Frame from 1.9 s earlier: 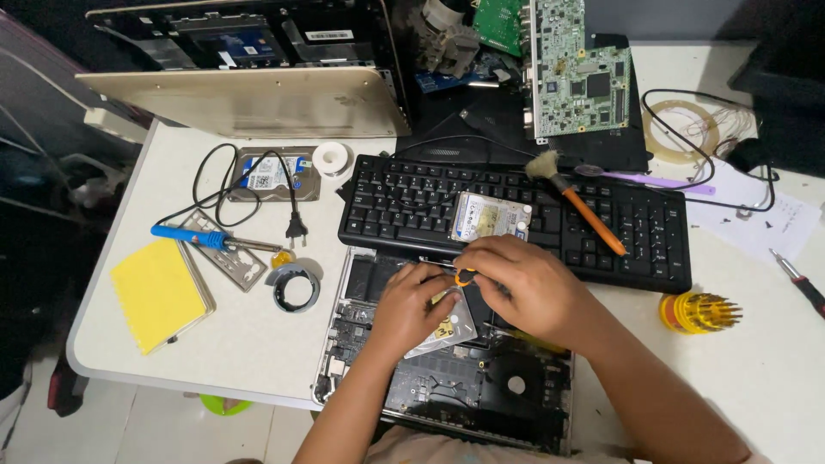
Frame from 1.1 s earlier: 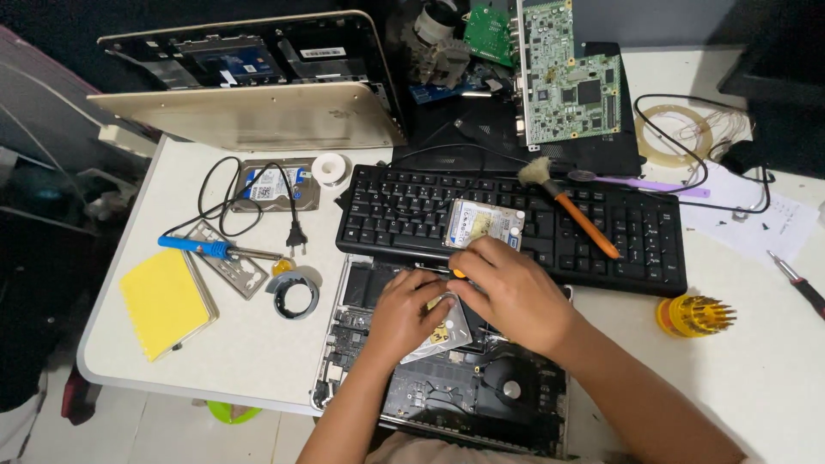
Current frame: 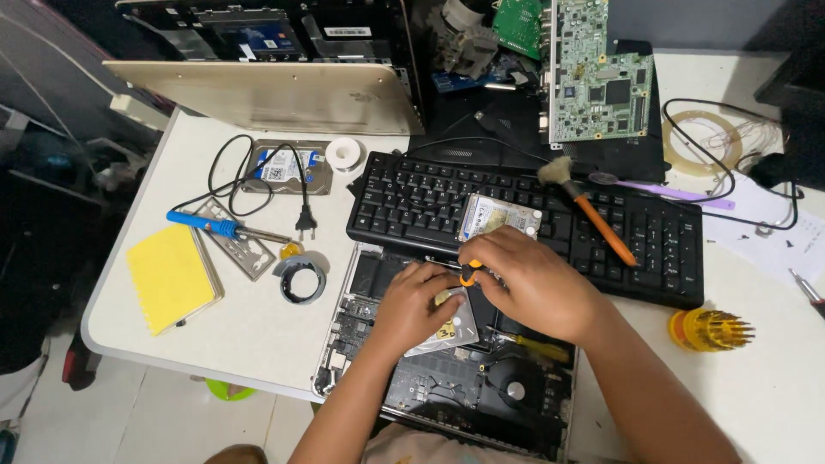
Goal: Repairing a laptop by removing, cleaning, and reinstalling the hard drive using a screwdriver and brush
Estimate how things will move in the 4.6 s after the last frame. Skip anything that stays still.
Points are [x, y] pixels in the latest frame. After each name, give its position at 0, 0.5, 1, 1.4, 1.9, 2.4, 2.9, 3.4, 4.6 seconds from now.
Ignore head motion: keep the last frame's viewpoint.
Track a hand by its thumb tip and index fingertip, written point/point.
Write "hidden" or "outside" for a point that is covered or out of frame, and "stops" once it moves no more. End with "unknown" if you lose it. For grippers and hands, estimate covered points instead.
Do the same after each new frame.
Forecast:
orange and black screwdriver: [470, 273] [474, 272] [473, 275] [474, 276] [475, 279] [475, 283] [505, 264] [535, 264] [571, 272]
left hand: [459, 299]/[462, 286] [460, 300]/[461, 287] [459, 300]/[461, 288] [460, 299]/[462, 288] [460, 301]/[463, 288] [457, 293]/[461, 288] [460, 287]/[466, 285] [454, 284]/[459, 282] [454, 343]/[455, 341]
right hand: [476, 278]/[467, 265] [480, 276]/[467, 260] [477, 280]/[472, 272] [486, 273]/[476, 267] [494, 273]/[471, 271] [490, 276]/[477, 277] [530, 273]/[517, 267] [576, 280]/[560, 272] [607, 279]/[597, 271]

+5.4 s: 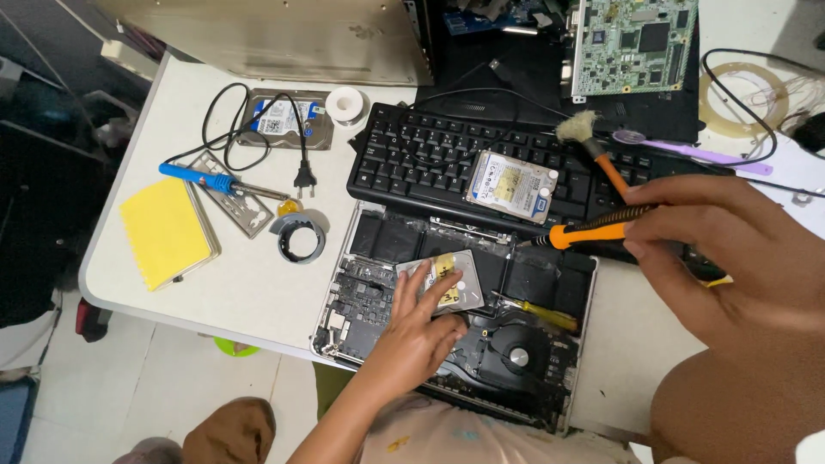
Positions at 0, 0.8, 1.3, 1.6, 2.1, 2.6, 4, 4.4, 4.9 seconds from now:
orange and black screwdriver: [596, 229] [589, 228] [533, 263] [518, 288] [507, 277] [506, 283] [497, 293] [498, 284] [500, 287]
left hand: [461, 335]/[457, 338] [439, 338]/[459, 341] [461, 323]/[455, 275] [457, 315]/[448, 261] [457, 310]/[442, 254] stops
right hand: [643, 237]/[635, 224] [622, 245]/[618, 191] [547, 268]/[538, 242] [521, 296]/[513, 265] [509, 284]/[500, 256] [506, 286]/[496, 260] [491, 306]/[491, 288] [511, 290]/[487, 274] [501, 297]/[481, 260]

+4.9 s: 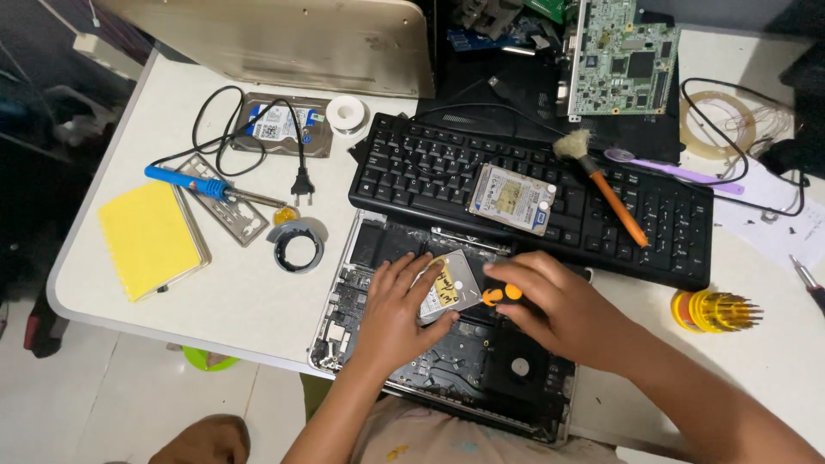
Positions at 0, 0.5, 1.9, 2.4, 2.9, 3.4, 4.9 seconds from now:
left hand: [454, 316]/[442, 264] [454, 315]/[442, 264] [454, 316]/[442, 264] [455, 316]/[442, 265] [454, 315]/[442, 264] [454, 316]/[442, 263] [474, 307]/[480, 289]
right hand: [502, 305]/[483, 269] [507, 298]/[493, 283] [514, 303]/[505, 298] [511, 306]/[497, 290] [506, 304]/[496, 294] [507, 303]/[491, 293] [518, 298]/[506, 273]

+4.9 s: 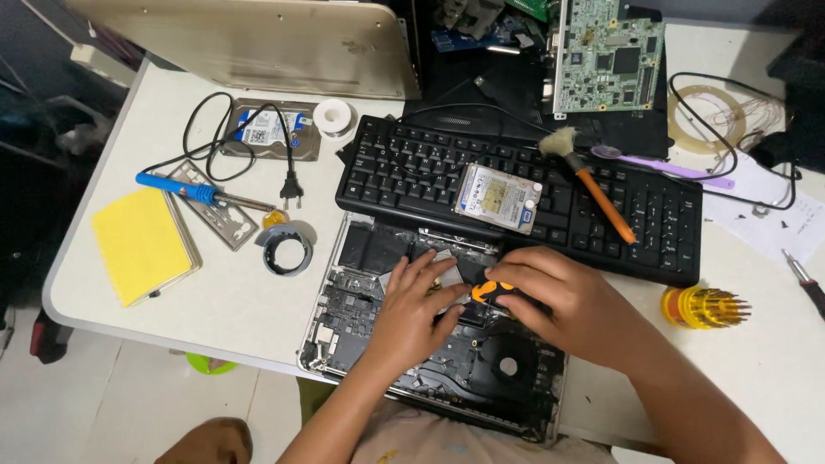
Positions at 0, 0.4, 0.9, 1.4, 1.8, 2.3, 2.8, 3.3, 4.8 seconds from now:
left hand: [462, 308]/[468, 290] [462, 308]/[471, 291] [462, 307]/[469, 292] [463, 308]/[469, 292] [461, 308]/[471, 290] [484, 311]/[485, 275] [492, 315]/[484, 280] [484, 312]/[483, 278] [458, 308]/[467, 297]
right hand: [501, 299]/[489, 273] [501, 302]/[486, 278] [500, 302]/[486, 279] [499, 302]/[486, 279] [510, 299]/[483, 293] [497, 306]/[471, 299] [487, 309]/[478, 295] [489, 306]/[480, 293] [493, 302]/[483, 288]

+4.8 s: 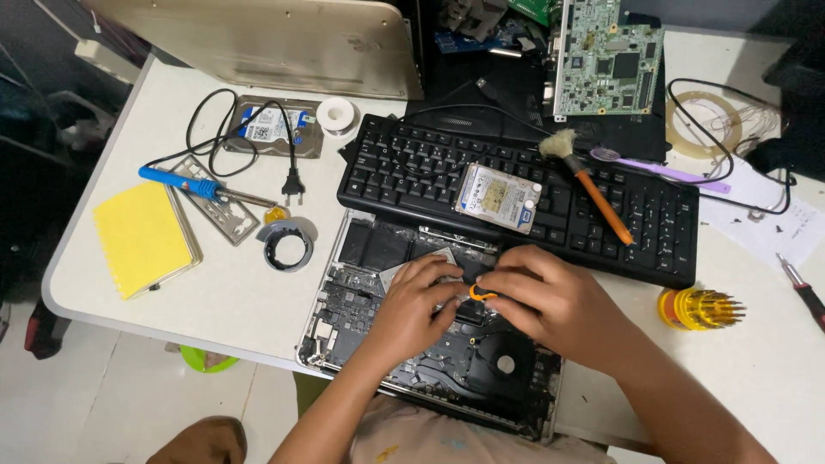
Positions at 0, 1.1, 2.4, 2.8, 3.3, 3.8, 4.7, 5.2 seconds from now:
orange and black screwdriver: [482, 293] [507, 280] [534, 280] [529, 283] [483, 293] [454, 298] [451, 299] [443, 304]
left hand: [457, 304]/[466, 294] [466, 300]/[468, 295] [447, 347]/[442, 349] [443, 347]/[443, 347] [421, 326]/[410, 267] [416, 318]/[404, 263] stops
right hand: [492, 297]/[482, 283] [535, 286]/[517, 286] [561, 290]/[552, 286] [549, 290]/[540, 276] [494, 309]/[484, 276] [460, 312]/[450, 285] [458, 313]/[449, 286] [454, 317]/[439, 296]

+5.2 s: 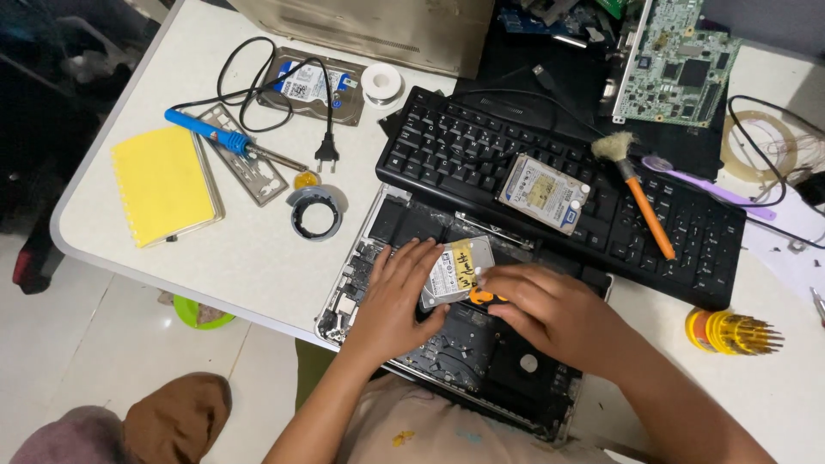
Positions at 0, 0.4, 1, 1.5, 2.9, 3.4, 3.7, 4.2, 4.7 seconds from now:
left hand: [445, 306]/[442, 248] [443, 310]/[443, 248] [444, 308]/[444, 250] [446, 309]/[444, 250] [496, 317]/[496, 245] [488, 312]/[492, 242] [486, 317]/[490, 238] [486, 317]/[484, 230] [490, 317]/[491, 235]
right hand: [495, 310]/[480, 286] [494, 311]/[479, 287] [493, 316]/[479, 295] [490, 299]/[480, 280] [486, 312]/[478, 297] [481, 319]/[476, 278] [490, 316]/[470, 290] stops

